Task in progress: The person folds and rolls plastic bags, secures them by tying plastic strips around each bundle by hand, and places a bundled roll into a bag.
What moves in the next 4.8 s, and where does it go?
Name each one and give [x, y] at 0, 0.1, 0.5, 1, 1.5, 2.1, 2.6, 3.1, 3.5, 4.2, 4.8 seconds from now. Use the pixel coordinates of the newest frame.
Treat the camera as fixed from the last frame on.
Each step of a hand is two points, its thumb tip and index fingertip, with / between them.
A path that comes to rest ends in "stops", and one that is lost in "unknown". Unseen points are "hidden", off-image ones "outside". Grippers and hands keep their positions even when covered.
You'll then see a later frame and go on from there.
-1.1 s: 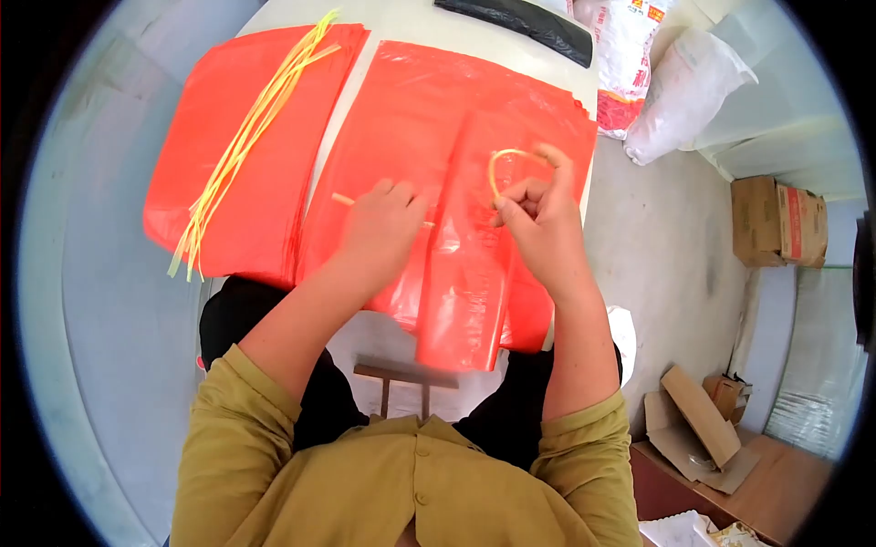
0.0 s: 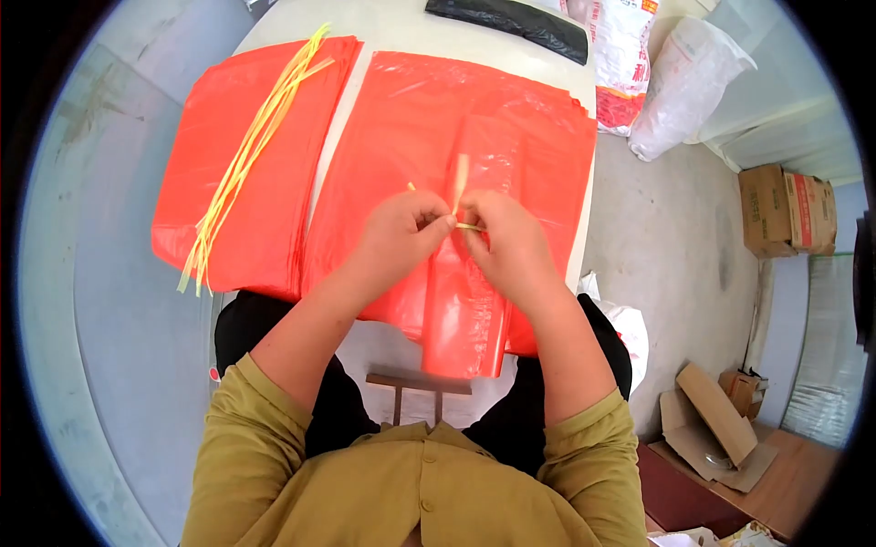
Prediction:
rolled bundle of red plastic bags: [474, 243] [474, 243] [474, 243] [474, 243] [474, 243] [474, 243] [474, 243] [474, 243] [474, 243] [467, 250] [454, 233]
left hand: [449, 221]/[445, 227] [453, 225]/[448, 229] [451, 223]/[446, 229] [437, 220]/[406, 226] [438, 223]/[414, 228] [452, 217]/[458, 213] [458, 223]/[455, 222] [454, 229]/[451, 224] [454, 225]/[450, 222] [442, 241]/[441, 228] [431, 236]/[455, 242]
right hand: [469, 226]/[464, 204] [476, 227]/[469, 212] [459, 234]/[468, 235] [501, 229]/[513, 238] [470, 224]/[468, 238] [461, 227]/[464, 228] [467, 223]/[467, 219] [470, 232]/[473, 226] [473, 235]/[477, 228] [500, 240]/[526, 197] [476, 225]/[500, 184]

